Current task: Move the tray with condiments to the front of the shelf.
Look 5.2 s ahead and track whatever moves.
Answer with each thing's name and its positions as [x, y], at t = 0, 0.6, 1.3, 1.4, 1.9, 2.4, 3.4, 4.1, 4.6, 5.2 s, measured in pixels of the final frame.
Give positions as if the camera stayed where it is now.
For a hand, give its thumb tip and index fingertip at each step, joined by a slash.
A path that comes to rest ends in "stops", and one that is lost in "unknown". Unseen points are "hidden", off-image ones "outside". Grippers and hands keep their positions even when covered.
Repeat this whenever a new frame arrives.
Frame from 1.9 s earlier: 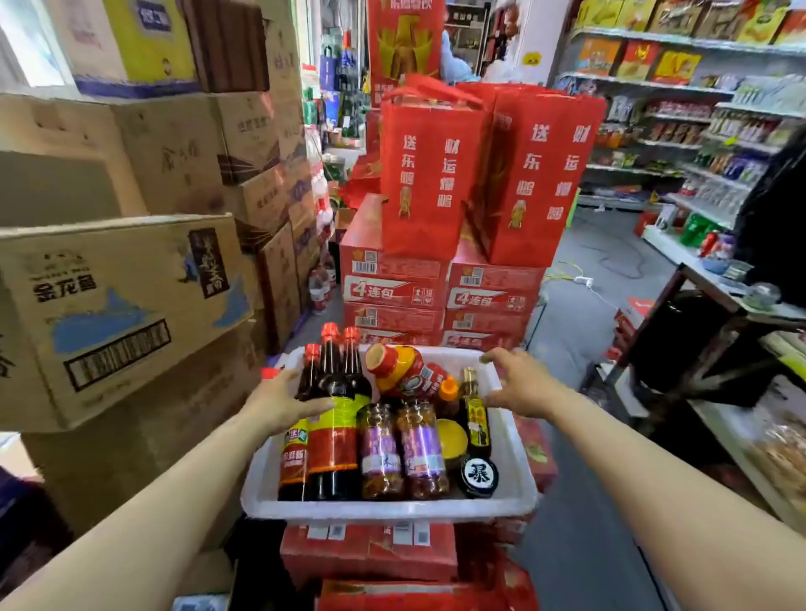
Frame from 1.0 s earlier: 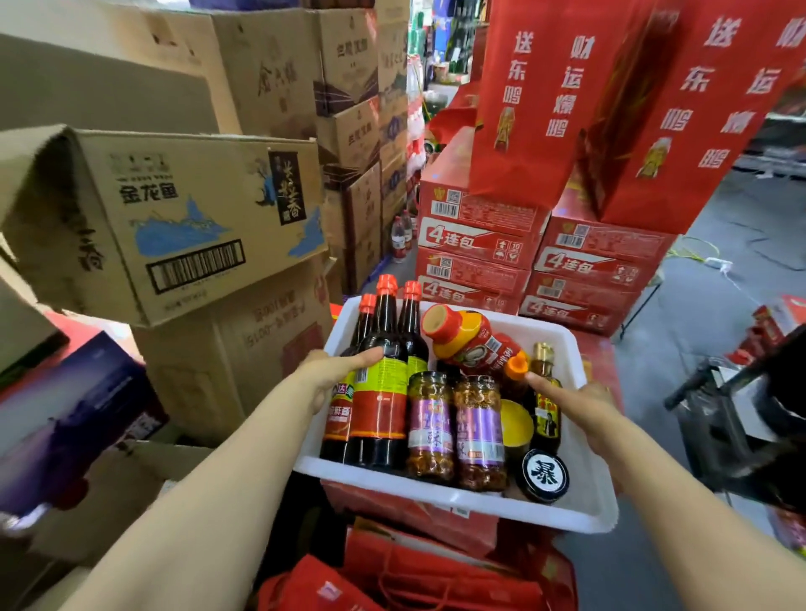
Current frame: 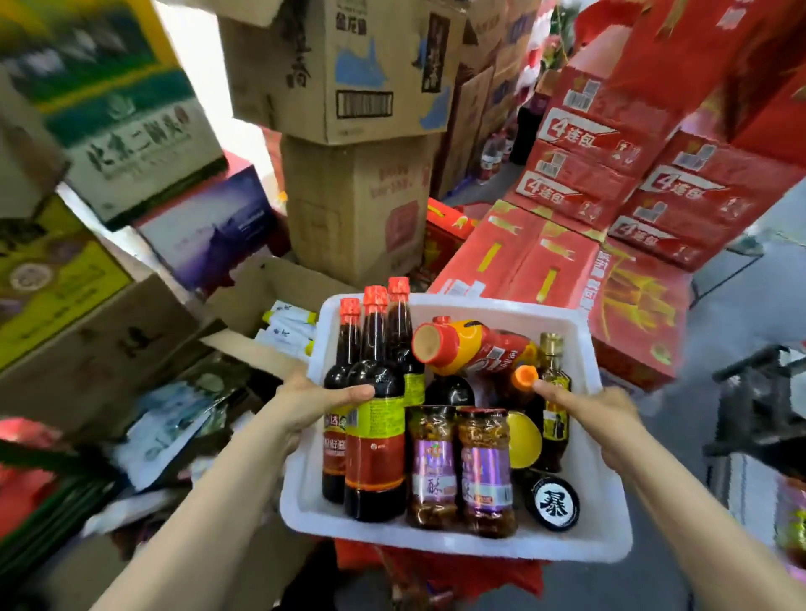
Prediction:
white tray of soy sauce bottles and jars: [451, 426] outside outside outside hidden hidden hidden hidden hidden hidden
left hand: [378, 396]/[350, 389] outside unknown
right hand: [532, 385]/[576, 409] [197, 557]/[285, 472] outside outside unknown

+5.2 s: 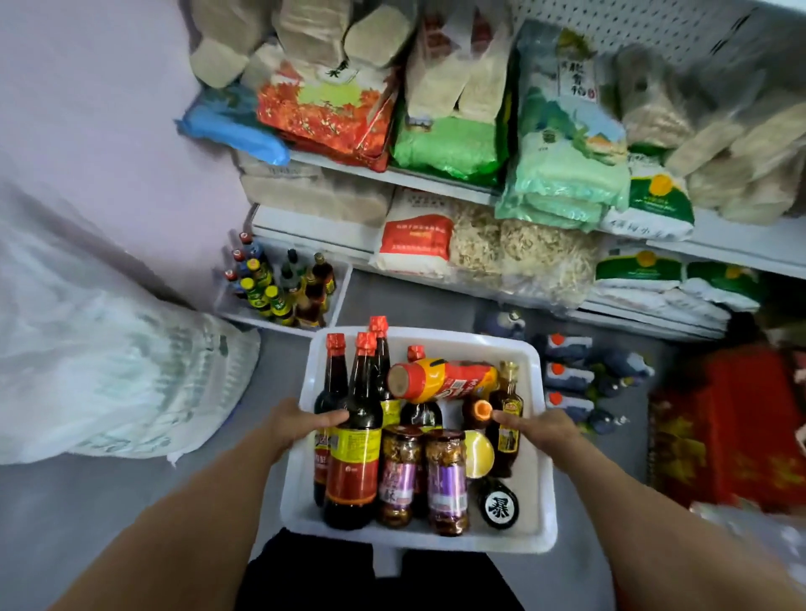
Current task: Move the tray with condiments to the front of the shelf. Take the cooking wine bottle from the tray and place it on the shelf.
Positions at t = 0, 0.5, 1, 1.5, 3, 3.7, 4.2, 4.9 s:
white tray of soy sauce bottles and jars: [421, 436] [407, 346] [414, 330] [411, 329] stops
amber cooking wine bottle with blue and yellow label: [310, 309] [310, 309] [310, 309] [310, 309] [312, 314] [309, 313] [308, 303] [317, 265]
left hand: [353, 412]/[324, 407] [363, 323]/[339, 331] [381, 315]/[357, 324] [383, 314]/[363, 314] [310, 309]/[300, 300] [312, 307]/[311, 296] [306, 285]/[305, 277] [310, 261]/[305, 247]
right hand: [491, 415]/[527, 428] [461, 328]/[493, 358] [453, 316]/[478, 336] [446, 321]/[464, 331] [324, 308]/[331, 302] [315, 318]/[318, 304] [318, 312]/[318, 295] [322, 274]/[319, 267]

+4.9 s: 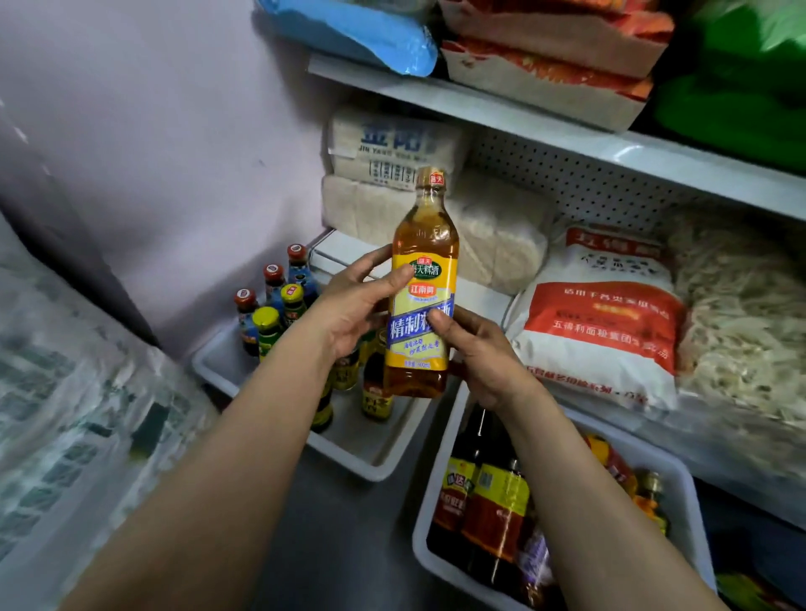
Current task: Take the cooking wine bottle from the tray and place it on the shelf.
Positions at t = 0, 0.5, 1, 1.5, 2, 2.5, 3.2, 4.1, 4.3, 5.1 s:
amber cooking wine bottle with blue and yellow label: [422, 292] [418, 284] [410, 276] hidden hidden hidden outside outside outside outside
left hand: [413, 273]/[405, 251] [413, 263]/[399, 249] [393, 247]/[393, 243] unknown
right hand: [429, 315]/[421, 306] [427, 310]/[431, 296] [437, 316]/[435, 296] unknown

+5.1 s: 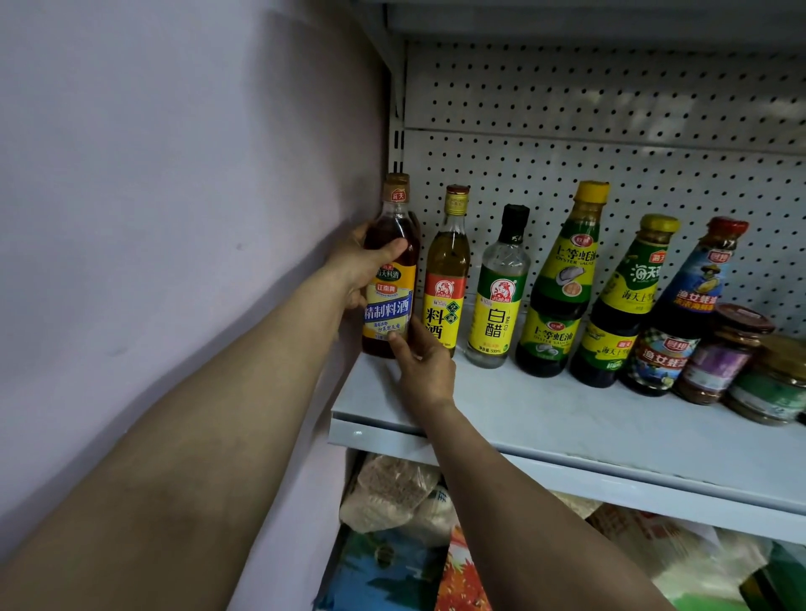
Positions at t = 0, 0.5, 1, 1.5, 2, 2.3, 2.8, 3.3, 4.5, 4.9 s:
left hand: [404, 242]/[388, 230] [404, 240]/[390, 228] [403, 241]/[391, 231] [403, 308]/[377, 325] [426, 578]/[380, 541] outside outside outside outside outside
right hand: [387, 335]/[405, 317] [388, 329]/[405, 312] [385, 332]/[408, 313] [444, 370]/[460, 352] [500, 582]/[504, 514] outside outside outside outside outside

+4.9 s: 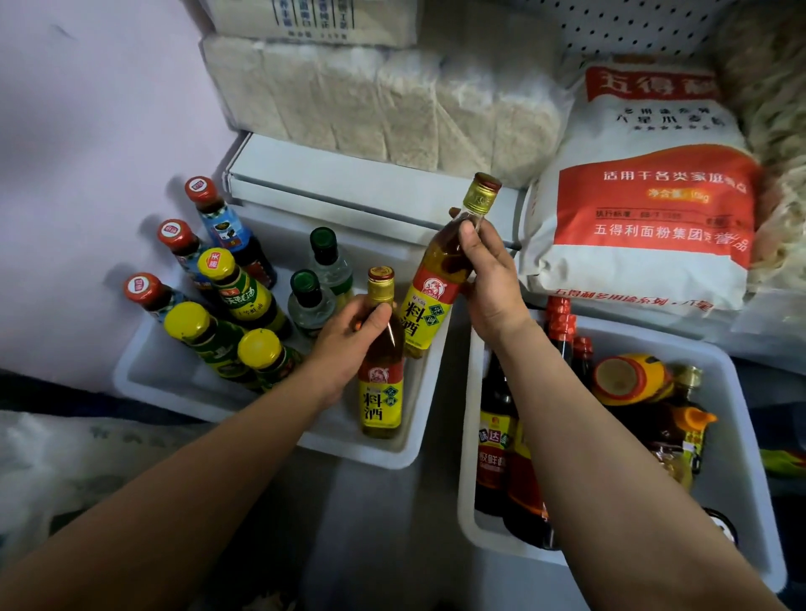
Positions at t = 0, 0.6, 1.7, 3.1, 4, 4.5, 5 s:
slim cooking wine bottle with red and yellow label: [380, 359] [397, 337] hidden hidden hidden hidden hidden
slim cooking wine bottle with red and yellow label: [443, 273] [488, 254] hidden hidden hidden hidden hidden
left hand: [393, 303]/[396, 298] [413, 243]/[416, 265] unknown
right hand: [461, 232]/[452, 224] [508, 209]/[489, 211] unknown

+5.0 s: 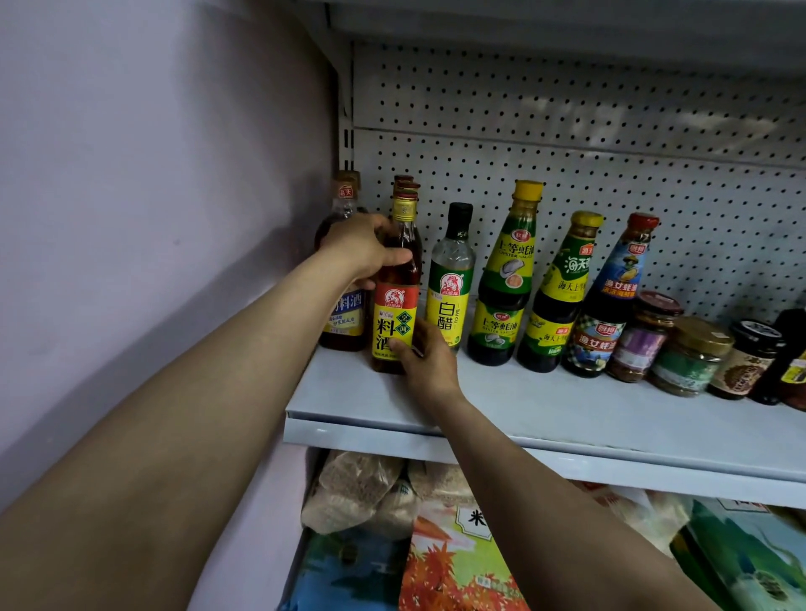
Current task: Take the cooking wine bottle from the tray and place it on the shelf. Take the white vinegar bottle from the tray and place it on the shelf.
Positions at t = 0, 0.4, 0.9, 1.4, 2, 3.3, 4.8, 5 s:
slim cooking wine bottle with red and yellow label: [397, 287] [396, 278] [396, 275] [397, 274] [399, 278] [469, 338] hidden hidden
left hand: [412, 255]/[397, 230] [410, 247]/[390, 225] [407, 245]/[388, 242] [408, 244]/[387, 239] [410, 241]/[391, 232] outside outside outside
right hand: [391, 342]/[408, 321] [390, 330]/[400, 322] [392, 325]/[402, 328] [399, 327]/[404, 327] [398, 339]/[408, 340] outside outside outside

